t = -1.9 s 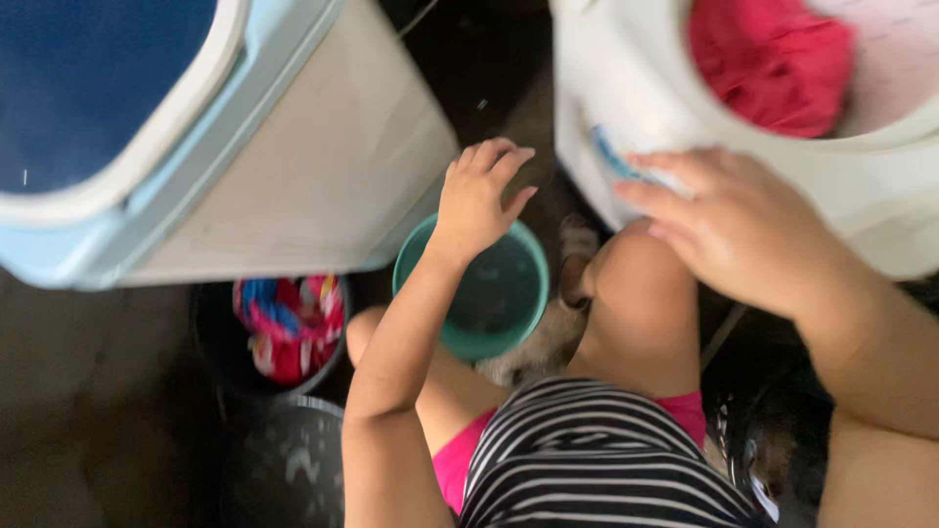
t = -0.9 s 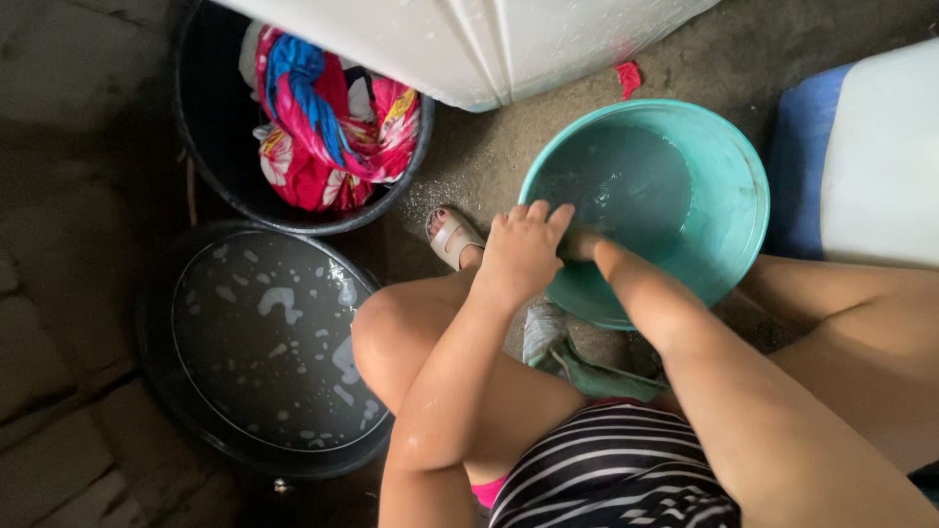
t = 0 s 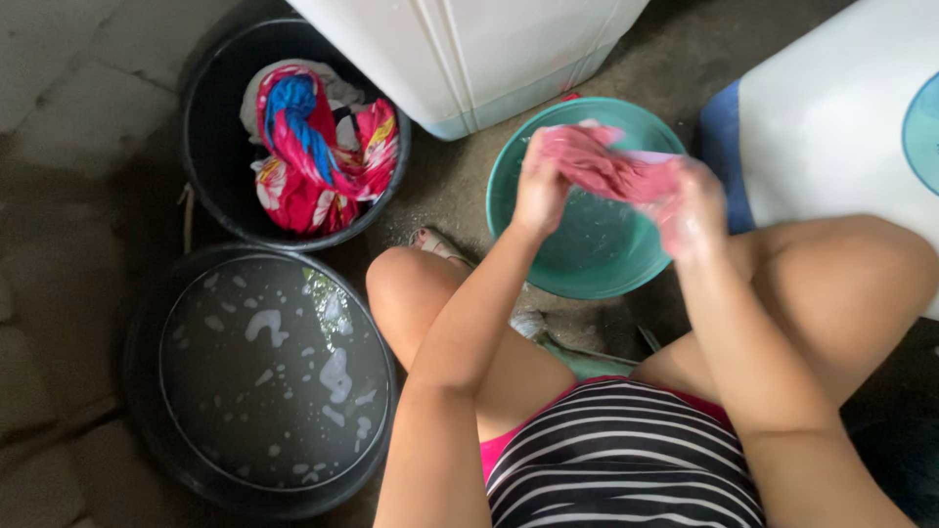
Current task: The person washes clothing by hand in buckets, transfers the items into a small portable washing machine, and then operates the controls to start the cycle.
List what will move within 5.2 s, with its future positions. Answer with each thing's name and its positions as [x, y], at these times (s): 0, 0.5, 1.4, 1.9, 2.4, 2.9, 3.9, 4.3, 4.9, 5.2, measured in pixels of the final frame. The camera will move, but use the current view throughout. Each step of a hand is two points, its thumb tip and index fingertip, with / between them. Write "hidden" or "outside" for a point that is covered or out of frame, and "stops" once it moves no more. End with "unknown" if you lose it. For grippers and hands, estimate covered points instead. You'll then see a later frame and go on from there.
pink underwear with lilac waistband: [613, 170] [603, 200] [591, 195] [553, 202] [591, 183] [667, 137] outside outside outside outside
left hand: [561, 154]/[571, 138] [572, 181]/[598, 162] [619, 193]/[610, 189] [524, 146]/[540, 182] [566, 162]/[565, 152] [674, 142]/[700, 105] outside outside outside outside
right hand: [673, 154]/[656, 153] [628, 168]/[601, 167] [590, 170]/[579, 179] [576, 185]/[561, 187] [619, 168]/[625, 166] [729, 170]/[744, 126] unknown

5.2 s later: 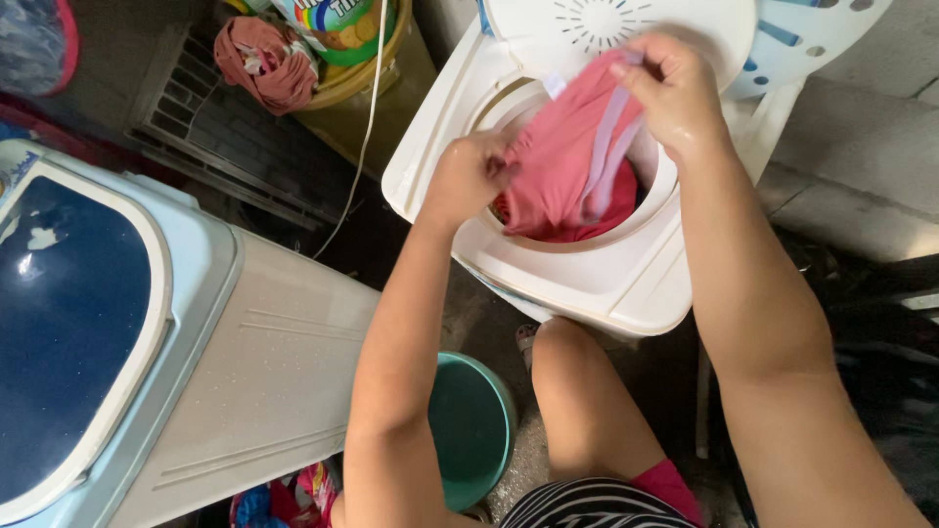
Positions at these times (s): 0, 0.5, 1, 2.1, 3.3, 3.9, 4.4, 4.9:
pink underwear with lilac waistband: [572, 154] [582, 201] hidden hidden hidden hidden hidden hidden
red floral cloth with blue patch: [289, 500] [289, 500] [289, 500] [289, 500] [289, 500] [289, 500] [319, 501] [291, 519]
left hand: [513, 169]/[504, 162] [510, 228]/[528, 224] [427, 460]/[421, 432] outside outside/[351, 506] outside outside outside
right hand: [613, 77]/[611, 69] [591, 176]/[593, 184] unknown

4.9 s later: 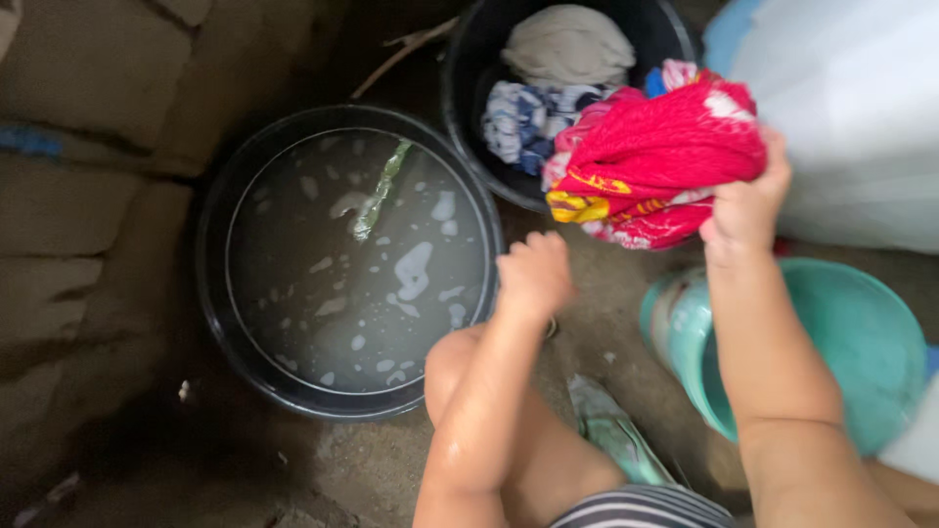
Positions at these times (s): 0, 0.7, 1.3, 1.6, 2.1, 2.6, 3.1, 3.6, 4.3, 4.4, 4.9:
red floral cloth with blue patch: [653, 158] outside [743, 335] [781, 323] stops
blue and white striped garment: [531, 120] [531, 120] [531, 120] [531, 120] [531, 120] [544, 156] [672, 180] [770, 340] [743, 342] [732, 349] [753, 351]
left hand: [572, 285]/[549, 239] [745, 378]/[799, 319] [666, 326]/[684, 275] [646, 332]/[643, 309] [592, 348]/[578, 303] [593, 310]/[579, 247] [575, 299]/[555, 258] [652, 314]/[643, 262] [693, 327]/[691, 270] [699, 329]/[698, 270] [710, 330]/[712, 280]
right hand: [705, 157]/[742, 124] outside [728, 343]/[754, 315] [676, 264]/[686, 229] [568, 174]/[594, 103] [540, 170]/[548, 148] [722, 245]/[734, 204] [767, 380]/[829, 348] [712, 332]/[744, 302] [703, 340]/[729, 306] [725, 337]/[737, 298]

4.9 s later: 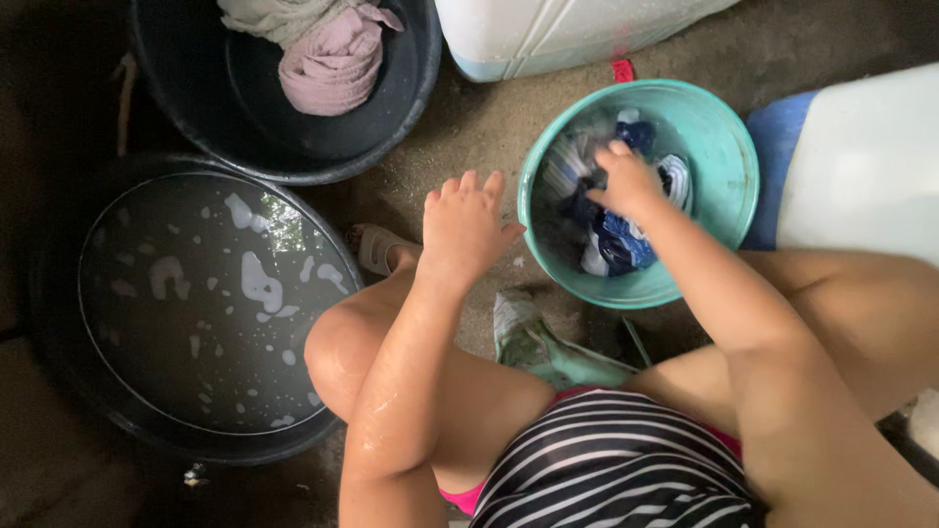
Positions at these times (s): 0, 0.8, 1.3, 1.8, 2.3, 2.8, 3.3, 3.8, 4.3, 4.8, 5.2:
blue and white striped garment: [619, 202] [624, 180] [627, 173] [646, 164] [664, 160] stops
off-white towel: [279, 18] [279, 18] [279, 18] [279, 18] [279, 18] [279, 18] [296, 21] [321, 25] [785, 245] [605, 199] [595, 185]
left hand: [516, 232]/[494, 181] [511, 240]/[490, 182] [508, 247]/[488, 186] [510, 246]/[488, 185] [473, 267]/[450, 200] [362, 303]/[311, 236] [369, 298]/[325, 233] [367, 292]/[317, 229] [517, 250]/[462, 149] [510, 246]/[490, 177] [502, 262]/[484, 189]
right hand: [590, 202]/[587, 156] [611, 262]/[614, 189] [608, 220]/[614, 191] [566, 195]/[540, 161] [556, 175]/[566, 168] [357, 64]/[341, 6] unknown

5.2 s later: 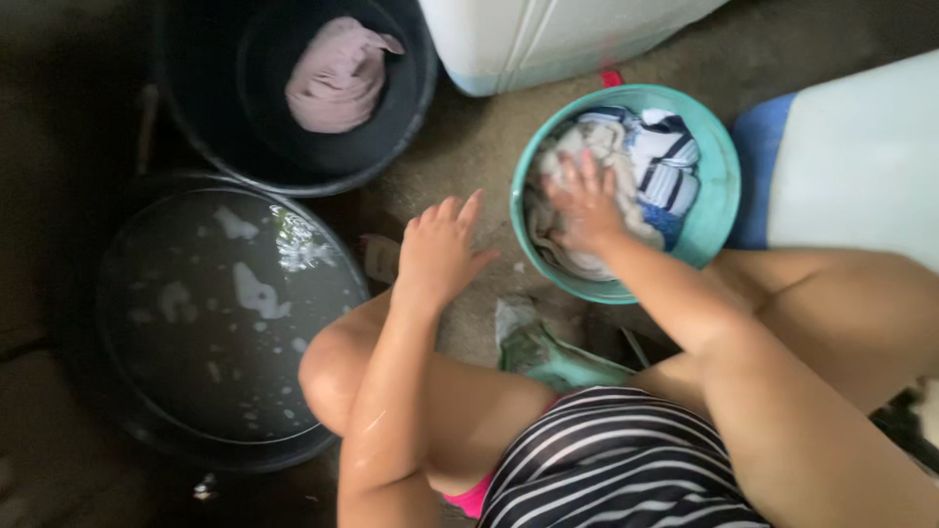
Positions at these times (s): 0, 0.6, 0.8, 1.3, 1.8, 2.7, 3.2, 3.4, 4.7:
blue and white striped garment: [660, 164] [660, 164] [660, 164] [639, 171] [612, 168] [610, 157] [544, 167] stops
off-white towel: [584, 191] [574, 184] [565, 172] [573, 228] stops
pale pink fluffy towel: [337, 76] [337, 76] [337, 76] [337, 76] [337, 76] [337, 76] [337, 76] [337, 76] [666, 204]
left hand: [497, 261]/[478, 195] [504, 258]/[490, 196] [516, 256]/[505, 195] [499, 272]/[487, 203] [514, 255]/[504, 193] [501, 267]/[490, 210] [462, 272]/[438, 217] [439, 264]/[395, 215] [574, 232]/[575, 212]
right hand: [557, 241]/[547, 183] [538, 224]/[537, 193] [549, 221]/[547, 204] [561, 233]/[563, 171] [529, 196]/[538, 168] [590, 210]/[591, 177] [403, 163]/[389, 143] [359, 153]/[339, 128] [701, 267]/[726, 214]

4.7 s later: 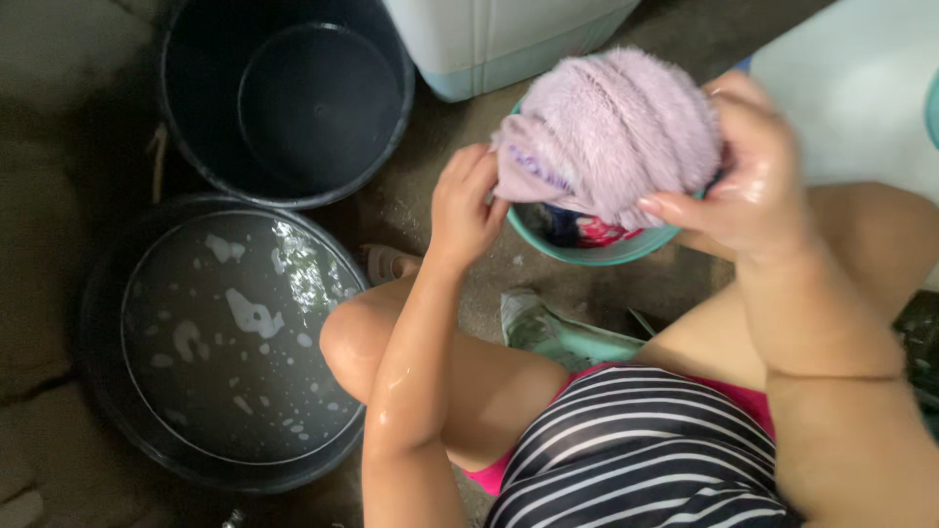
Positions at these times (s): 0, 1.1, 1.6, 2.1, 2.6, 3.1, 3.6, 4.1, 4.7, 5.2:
blue and white striped garment: [558, 224] [589, 217] [602, 251] [586, 198] [574, 169] [580, 161] [580, 153] stops
pale pink fluffy towel: [613, 135] [665, 125] [649, 139] [658, 148] [656, 150] [657, 145] [635, 129] stops
left hand: [511, 185]/[501, 157] [618, 189]/[643, 121] [618, 175]/[606, 139] [580, 229]/[576, 175] [596, 232]/[561, 175] [593, 250]/[572, 186] [326, 195]/[270, 126] outside outside outside
right hand: [643, 196]/[674, 126] [615, 197]/[620, 149] [625, 178]/[624, 168] [615, 243]/[612, 181] [618, 220]/[608, 186] [616, 198]/[616, 182] outside outside outside unknown

